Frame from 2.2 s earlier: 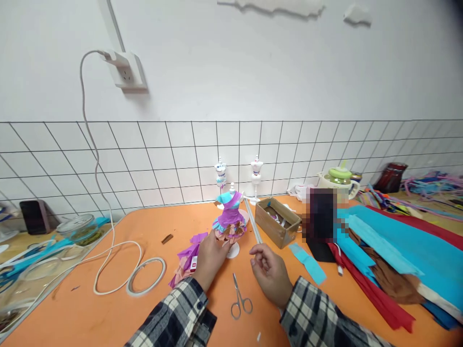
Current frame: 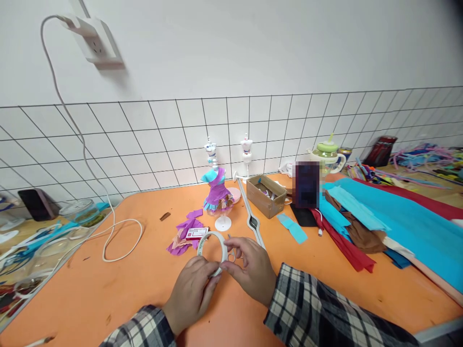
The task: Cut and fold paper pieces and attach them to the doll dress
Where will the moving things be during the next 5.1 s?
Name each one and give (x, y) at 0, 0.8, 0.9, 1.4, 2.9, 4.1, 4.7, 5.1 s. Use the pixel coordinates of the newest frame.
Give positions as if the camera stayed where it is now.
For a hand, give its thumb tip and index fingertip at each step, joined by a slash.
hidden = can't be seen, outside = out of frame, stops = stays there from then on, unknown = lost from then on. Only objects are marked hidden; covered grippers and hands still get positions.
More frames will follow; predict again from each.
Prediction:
white tape roll: (213, 253) (209, 251) (207, 253) (203, 254) (144, 252) (140, 257) stops
short white tape strip: hidden hidden hidden hidden (232, 258) (223, 251) (225, 260) (227, 270)
left hand: (214, 277)/(221, 272) (208, 270)/(212, 269) (206, 267)/(209, 270) (209, 270)/(211, 273) (163, 252)/(160, 256) (219, 250)/(220, 250) (223, 259)/(224, 264) (226, 260)/(226, 264)
right hand: (222, 264)/(224, 247) (236, 247)/(236, 255) (237, 246)/(236, 242) (221, 269)/(215, 264) (227, 253)/(235, 245) (232, 246)/(231, 243) (226, 258)/(229, 260) (229, 259)/(229, 264)

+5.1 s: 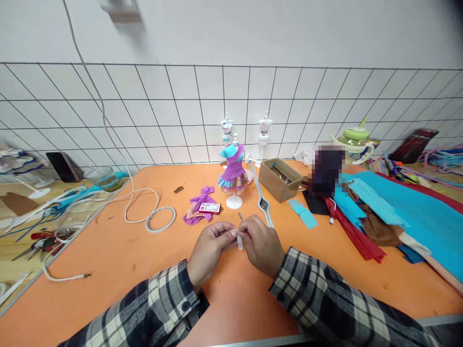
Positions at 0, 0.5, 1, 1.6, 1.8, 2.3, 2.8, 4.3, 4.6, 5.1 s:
short white tape strip: (239, 240) (236, 239) (237, 243) (235, 235) (235, 237) (235, 238) (233, 233) stops
left hand: (240, 231)/(239, 235) (238, 230)/(238, 234) (240, 233)/(237, 237) (236, 228)/(236, 231) (237, 230)/(236, 231) (240, 235)/(236, 232) (234, 226)/(232, 224) (237, 230)/(236, 233) stops
right hand: (242, 231)/(241, 236) (239, 232)/(240, 226) (239, 235)/(240, 237) (237, 232)/(238, 231) (237, 232)/(238, 232) (239, 234)/(241, 236) (240, 232)/(240, 222) (239, 232)/(243, 216) (240, 231)/(240, 231) (239, 236)/(236, 237)

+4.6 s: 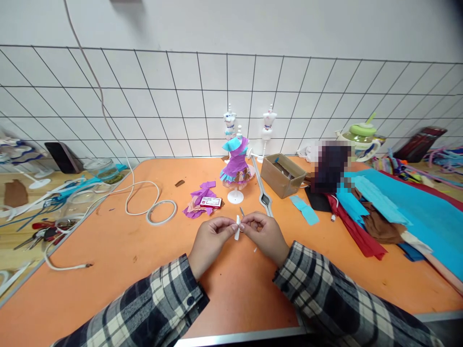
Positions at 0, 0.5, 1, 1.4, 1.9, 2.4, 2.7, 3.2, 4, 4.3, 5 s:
short white tape strip: (237, 227) (235, 228) (235, 221) (240, 227) (235, 224) (237, 222) (239, 226) (234, 217) (238, 223) stops
left hand: (239, 226)/(239, 228) (239, 226)/(239, 229) (237, 219)/(238, 219) (243, 226)/(242, 227) (239, 223)/(239, 227) (241, 224)/(239, 221) (243, 228)/(238, 224) (238, 224)/(236, 217) (242, 228)/(236, 221) (241, 228)/(239, 217) (241, 227)/(237, 227)
right hand: (241, 225)/(241, 226) (241, 230)/(238, 231) (244, 228)/(243, 212) (241, 226)/(242, 227) (242, 229)/(239, 230) (242, 225)/(241, 224) (243, 228)/(241, 231) (239, 228)/(241, 220) (240, 228)/(241, 230) (244, 222)/(243, 226) (240, 226)/(240, 230)

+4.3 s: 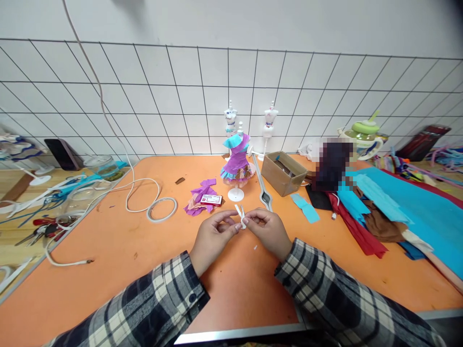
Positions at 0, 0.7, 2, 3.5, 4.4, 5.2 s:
short white tape strip: (239, 216) (238, 219) (237, 218) (236, 215) (235, 218) (219, 208)
thin white tape strip: hidden hidden hidden hidden (242, 218) (285, 216)
left hand: (241, 225)/(239, 215) (241, 225)/(237, 225) (241, 224)/(242, 225) (241, 221)/(238, 220) (237, 221)/(237, 217) (225, 214)/(221, 212)
right hand: (244, 219)/(243, 223) (240, 223)/(240, 227) (242, 224)/(241, 225) (240, 222)/(243, 223) (242, 223)/(243, 226) (280, 209)/(291, 218)

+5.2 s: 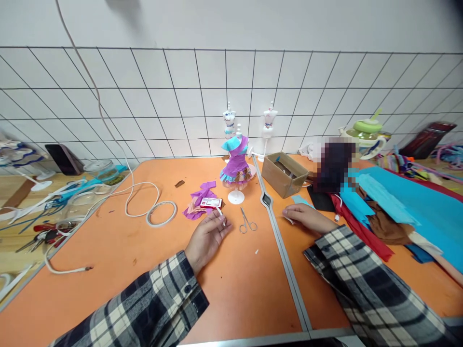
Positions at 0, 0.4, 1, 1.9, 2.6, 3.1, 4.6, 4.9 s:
short white tape strip: (219, 212) (225, 218) (227, 217) (232, 220) (235, 221) (235, 222) (240, 224) (242, 224)
thin white tape strip: (287, 220) (277, 220) (271, 219) (270, 218) (276, 216) hidden (276, 213) (276, 213)
left hand: (225, 218)/(221, 216) (229, 221)/(226, 220) (231, 223)/(228, 222) (237, 227)/(232, 229) (239, 228)/(234, 229) (238, 229)/(233, 231) (245, 233)/(240, 233) (246, 233)/(242, 233)
right hand: (282, 212)/(294, 222) (272, 212)/(283, 222) (272, 217)/(282, 222) (271, 217)/(281, 210) (274, 215)/(280, 217) (273, 217)/(281, 216) (242, 223)/(241, 219) (244, 223)/(243, 221)

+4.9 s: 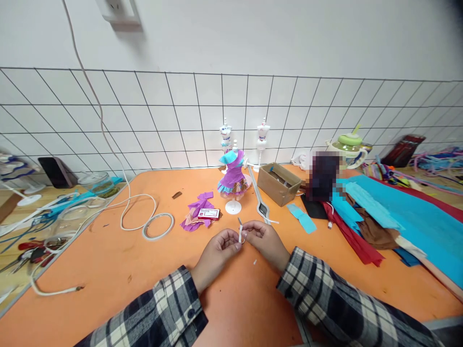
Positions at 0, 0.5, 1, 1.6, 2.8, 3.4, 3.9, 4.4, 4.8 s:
left hand: (245, 243)/(240, 243) (241, 244)/(241, 240) (245, 242)/(245, 245) (241, 246)/(243, 249) (241, 243)/(242, 244) (240, 244)/(244, 244) (240, 245)/(237, 249) (233, 241)/(230, 245) (242, 243)/(240, 231)
right hand: (242, 233)/(241, 231) (248, 242)/(250, 243) (248, 237)/(247, 240) (245, 243)/(241, 243) (243, 241)/(239, 243) (244, 241)/(241, 242) (241, 237)/(242, 241) (244, 234)/(243, 235) (240, 238)/(240, 240)

